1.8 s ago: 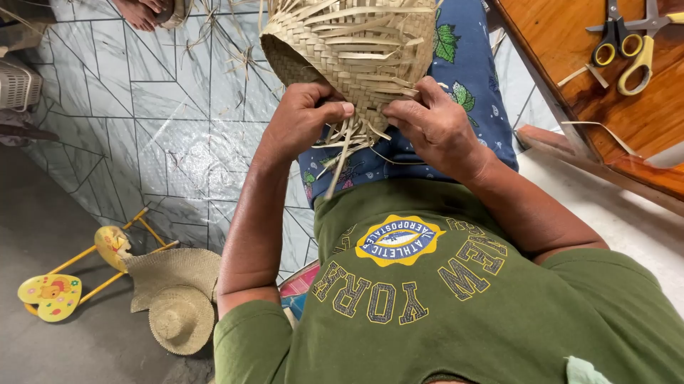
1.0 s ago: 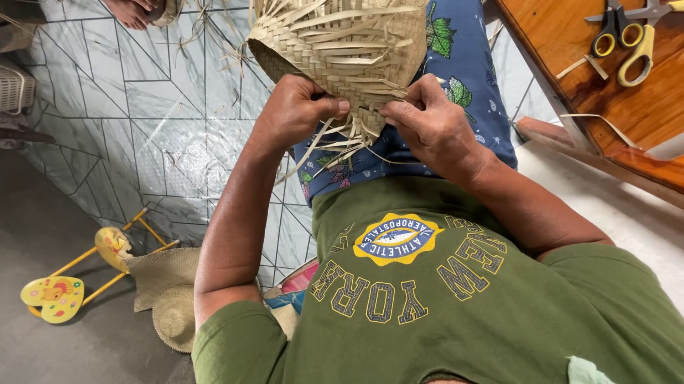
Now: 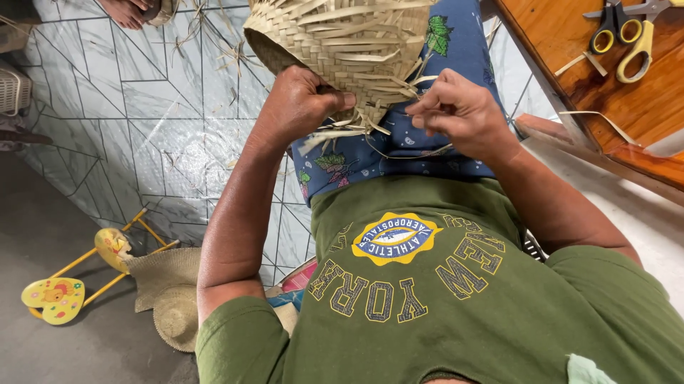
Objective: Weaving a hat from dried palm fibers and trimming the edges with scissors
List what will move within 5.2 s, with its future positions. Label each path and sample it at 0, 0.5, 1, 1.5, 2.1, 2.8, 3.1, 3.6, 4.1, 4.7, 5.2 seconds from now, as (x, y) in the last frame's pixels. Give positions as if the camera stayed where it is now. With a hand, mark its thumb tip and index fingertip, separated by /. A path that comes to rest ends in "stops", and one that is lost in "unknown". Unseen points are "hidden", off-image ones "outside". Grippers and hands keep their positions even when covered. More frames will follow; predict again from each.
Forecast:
unfinished woven palm hat: (338, 48) (331, 44) (331, 39) (347, 54) (338, 38) (335, 39) (333, 39) (334, 37) (330, 35) (328, 34) (332, 28)
thin metal weaving tool: (411, 105) (415, 87) (416, 94) (398, 112) (379, 131) (411, 130) (427, 129) (457, 127) (433, 119) (424, 126) hidden
left hand: (348, 104)/(350, 93) (338, 97)/(341, 89) (322, 89)/(329, 98) (305, 116)/(304, 116) (328, 99)/(310, 77) (334, 83)/(309, 57) (333, 77)/(305, 53) (327, 69)/(322, 70) (325, 61)/(317, 65) (326, 74)/(310, 44) (328, 75)/(323, 48)
right hand: (418, 121)/(416, 117) (427, 102)/(419, 100) (440, 107)/(435, 99) (427, 152)/(423, 155) (401, 144)/(387, 132) (361, 104)/(365, 105) (358, 99)/(359, 101) (372, 99)/(379, 108) (400, 108)/(397, 120) (380, 123)/(385, 126) (408, 278)/(368, 274)

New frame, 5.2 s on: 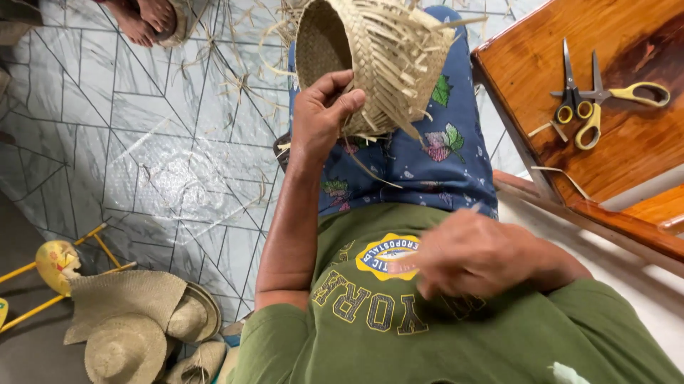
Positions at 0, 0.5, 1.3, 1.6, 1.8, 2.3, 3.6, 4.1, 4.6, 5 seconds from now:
unfinished woven palm hat: (370, 62) (365, 65) (363, 71) (365, 70) (365, 69) (369, 63) (366, 82) stops
thin metal weaving tool: hidden hidden hidden hidden hidden (425, 161) hidden hidden (374, 110) (374, 108)
left hand: (359, 99)/(357, 77) (352, 104)/(350, 75) (360, 92)/(355, 98) (353, 84)/(353, 100) (354, 70)/(348, 89) (354, 94)/(351, 74) (355, 109)/(345, 84) (343, 97)/(341, 90) (352, 97)/(346, 89) (348, 112)/(344, 83)
right hand: (427, 275)/(394, 267) (393, 112)/(391, 107) (381, 126)/(387, 129) (378, 128)/(386, 134) (379, 133)/(388, 134) (427, 122)/(422, 101) (380, 130)/(381, 123) (403, 132)/(387, 103) (400, 139)/(379, 109) (402, 137)/(383, 105)

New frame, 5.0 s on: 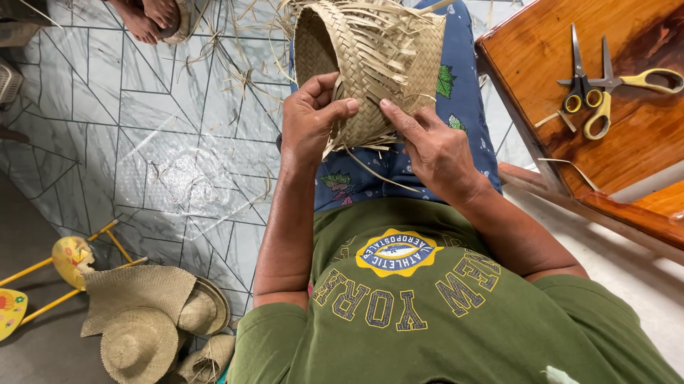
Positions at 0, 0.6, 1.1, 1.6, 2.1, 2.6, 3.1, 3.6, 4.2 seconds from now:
thin metal weaving tool: (376, 105) (377, 106) (378, 106) (376, 112) (383, 112) (390, 105) (385, 110) (392, 112) (392, 126)
left hand: (351, 108)/(346, 79) (349, 103)/(341, 69) (355, 102)/(342, 74) (359, 96)/(348, 79) (366, 101)/(352, 90) (369, 111)/(357, 86) (366, 116)/(357, 101) (358, 101)/(357, 110) (361, 116)/(349, 129)
right hand: (405, 134)/(385, 101) (403, 137)/(386, 107) (403, 132)/(379, 105) (399, 135)/(381, 111) (404, 131)/(381, 110) (413, 127)/(389, 105) (409, 127)/(392, 105) (403, 117)/(399, 111) (401, 128)/(401, 128)

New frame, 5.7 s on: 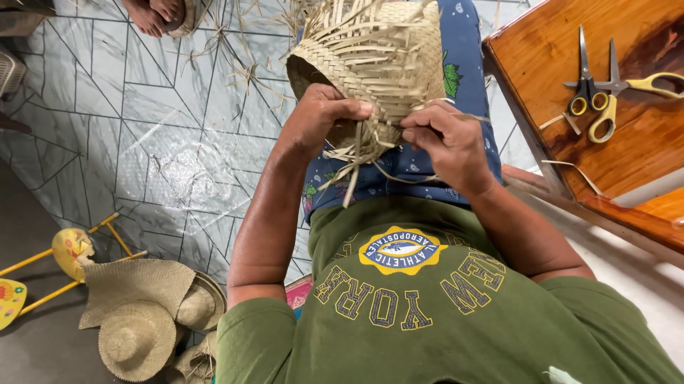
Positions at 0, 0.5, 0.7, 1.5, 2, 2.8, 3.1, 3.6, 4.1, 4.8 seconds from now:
black-handled scissors with yellow rings: (586, 83) (586, 83) (586, 83) (586, 83) (586, 83) (586, 83) (586, 83) (589, 81) (550, 80) (411, 146)
thin metal weaving tool: (397, 127) (401, 123) (396, 124) (402, 115) (415, 116) (434, 117) stops
left hand: (367, 114)/(357, 123) (370, 109)/(361, 121) (365, 106)/(356, 121) (352, 106)/(345, 97) (368, 134)/(374, 129) (401, 147)/(397, 135) (415, 119)/(407, 98) (409, 94)/(397, 82) (387, 86)/(381, 81) (394, 102)/(386, 96)
right hand: (403, 127)/(405, 126) (411, 125)/(413, 124) (405, 126)/(400, 123) (416, 116)/(412, 113) (392, 123)/(391, 119) (593, 69)/(591, 69) (616, 108)/(606, 110) (576, 102)/(597, 87) (518, 93)/(524, 64) (417, 165)/(412, 126)

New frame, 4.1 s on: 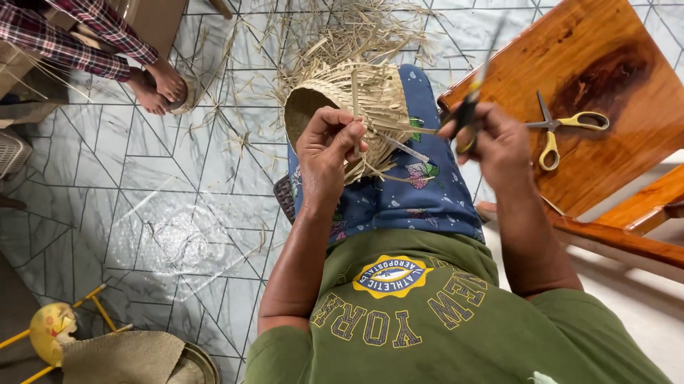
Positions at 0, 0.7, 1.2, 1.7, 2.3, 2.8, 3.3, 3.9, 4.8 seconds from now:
unfinished woven palm hat: (347, 115) (347, 115) (347, 115) (347, 115) (336, 126) (337, 129) (337, 129) (336, 132) (343, 128)
black-handled scissors with yellow rings: (468, 107) (377, 154) (435, 125) (499, 127) stops
thin metal weaving tool: (404, 148) (404, 148) (404, 148) (404, 148) (374, 150) (365, 154) (367, 154) (364, 163) (374, 166)
left hand: (357, 124)/(351, 121) (363, 134)/(356, 130) (354, 144)/(348, 140) (342, 177)/(334, 168) (328, 151)/(328, 147) (329, 150)/(327, 147) (330, 152)/(328, 149) (343, 159)/(332, 138) (347, 165)/(332, 172)
right hand: (459, 127)/(459, 107) (388, 185)/(380, 155) (436, 128)/(435, 114) (511, 136)/(512, 135) (376, 155)/(378, 139) (375, 160)/(367, 151) (378, 159)/(368, 150) (381, 167)/(369, 158) (387, 168)/(380, 163)

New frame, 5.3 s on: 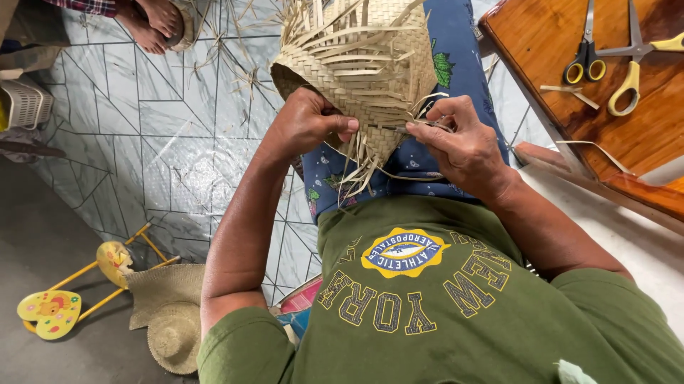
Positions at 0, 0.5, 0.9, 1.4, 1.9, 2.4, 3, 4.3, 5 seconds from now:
unfinished woven palm hat: (355, 69) (352, 66) (344, 64) (344, 72) (337, 83) (342, 79) (340, 82) (351, 86) (350, 76)
thin metal weaving tool: (401, 128) (412, 123) (463, 112) (442, 126) (376, 191) (364, 171) (446, 139) hidden hidden
left hand: (365, 128)/(353, 139) (352, 122)/(340, 134) (342, 113)/(333, 127) (378, 120)/(358, 104) (353, 123)/(313, 74) (354, 100)/(311, 52) (337, 87)/(331, 87) (341, 99)/(334, 94) (344, 83)/(337, 83)
right hand: (420, 131)/(409, 124) (442, 128)/(433, 124) (482, 114)/(475, 109) (469, 134)/(457, 124) (404, 187)/(395, 175) (394, 170)/(382, 162) (365, 127)/(379, 131) (368, 155)/(380, 158) (362, 124)/(383, 123)

